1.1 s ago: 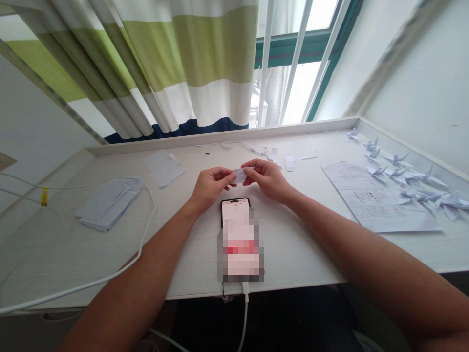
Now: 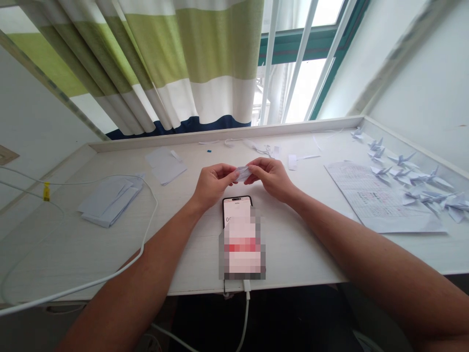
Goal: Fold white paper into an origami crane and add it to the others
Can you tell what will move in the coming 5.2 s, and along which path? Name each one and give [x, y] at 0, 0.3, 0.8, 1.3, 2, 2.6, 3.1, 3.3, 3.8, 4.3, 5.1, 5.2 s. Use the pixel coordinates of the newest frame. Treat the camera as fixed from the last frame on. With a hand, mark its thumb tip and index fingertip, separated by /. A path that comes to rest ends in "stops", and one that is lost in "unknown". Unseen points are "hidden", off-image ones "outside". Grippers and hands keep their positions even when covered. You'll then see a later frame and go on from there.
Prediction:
small folded white origami paper: [243, 173] [243, 174] [244, 172] [243, 174] [241, 174] [242, 183] [241, 184] [241, 183] stops
left hand: [244, 172]/[239, 171] [246, 172]/[239, 171] [245, 171]/[239, 170] [243, 174]/[239, 172] [239, 173]/[239, 172] [237, 187]/[240, 184] [239, 184]/[240, 187] [240, 185]/[240, 187] [238, 182]/[240, 185] [237, 182]/[237, 180] stops
right hand: [246, 166]/[246, 170] [243, 169]/[244, 173] [249, 160]/[243, 171] [242, 175]/[242, 170] [242, 171]/[242, 172] [246, 183]/[242, 185] [243, 184]/[241, 186] [242, 182]/[241, 185] [244, 180]/[243, 185] [243, 180]/[243, 179] stops

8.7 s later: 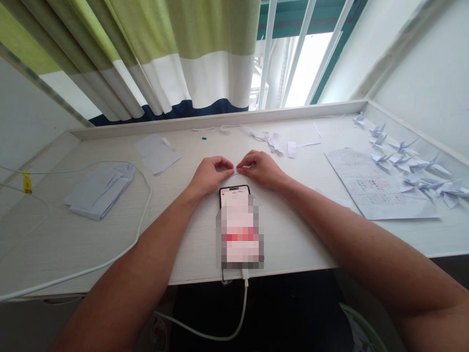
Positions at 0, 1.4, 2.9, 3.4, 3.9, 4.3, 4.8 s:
small folded white origami paper: [235, 170] [238, 166] [233, 160] [238, 163] [240, 162] [238, 165] [235, 169]
left hand: [235, 171]/[233, 168] [235, 168]/[237, 161] [234, 160]/[225, 157] [237, 164]/[231, 159] [239, 165]/[233, 160] [235, 163]/[230, 161] [234, 173]/[237, 173]
right hand: [238, 169]/[236, 169] [240, 167]/[238, 166] [245, 161]/[233, 153] [246, 156]/[239, 143] [241, 156]/[244, 161] [241, 170]/[230, 165] [239, 174]/[236, 176]

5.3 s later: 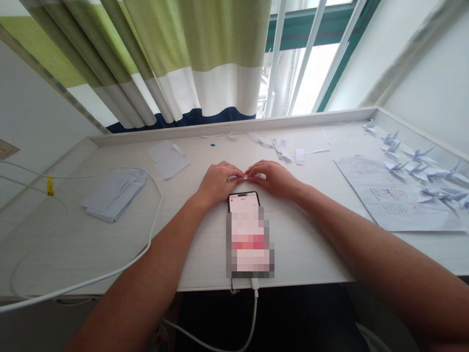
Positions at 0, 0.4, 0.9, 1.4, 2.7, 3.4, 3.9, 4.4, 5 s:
left hand: [243, 178]/[247, 181] [244, 176]/[245, 177] [245, 177]/[245, 176] [245, 177]/[245, 178] [247, 178]/[246, 174] [247, 177]/[245, 173] stops
right hand: [247, 177]/[244, 179] [247, 175]/[247, 178] [249, 176]/[247, 178] [249, 176]/[247, 178] [250, 175]/[246, 175] [249, 176]/[246, 176] [247, 177]/[247, 175] [249, 176]/[247, 175] [257, 169]/[250, 170]

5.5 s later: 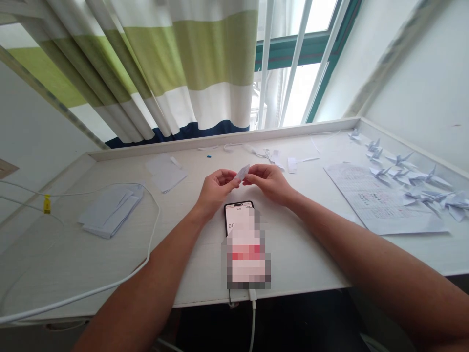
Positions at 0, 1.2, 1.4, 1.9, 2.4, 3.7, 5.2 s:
left hand: [246, 178]/[237, 176] [251, 181]/[247, 185] [250, 182]/[246, 186] [248, 185]/[246, 189] [247, 185]/[245, 190] [251, 177]/[247, 182] [255, 179]/[251, 184]
right hand: [243, 175]/[243, 178] [246, 176]/[249, 181] [245, 181]/[247, 184] [249, 184]/[248, 187] [249, 182]/[249, 187] [243, 172]/[244, 179] [246, 171]/[251, 180]

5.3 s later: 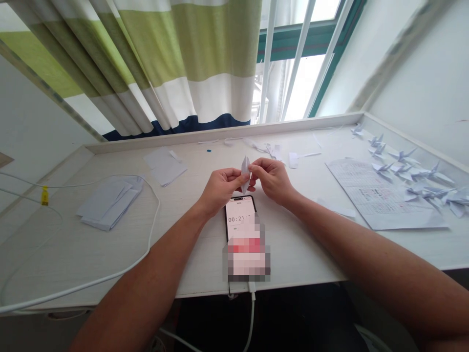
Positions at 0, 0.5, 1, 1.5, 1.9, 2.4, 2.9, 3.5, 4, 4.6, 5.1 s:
small folded white origami paper: [245, 172] [247, 171] [243, 170] [243, 171] [242, 175] [244, 178] [245, 179] [246, 178] [243, 173] [240, 183] [239, 182]
left hand: [256, 172]/[253, 179] [252, 170]/[254, 174] [248, 167]/[249, 172] [251, 171]/[250, 174] [251, 175]/[250, 180] [255, 180]/[250, 182] [254, 178]/[250, 183] [253, 179]/[251, 182] [246, 175]/[240, 175] [238, 183]/[239, 185] [237, 183]/[237, 185]
right hand: [248, 164]/[252, 174] [248, 161]/[253, 171] [245, 172]/[243, 158] [247, 175]/[242, 171] [247, 179]/[247, 178] [244, 182]/[248, 181] [244, 183]/[248, 170] [248, 185]/[245, 154] [248, 172]/[250, 166] [244, 182]/[241, 186] [243, 180]/[243, 184]

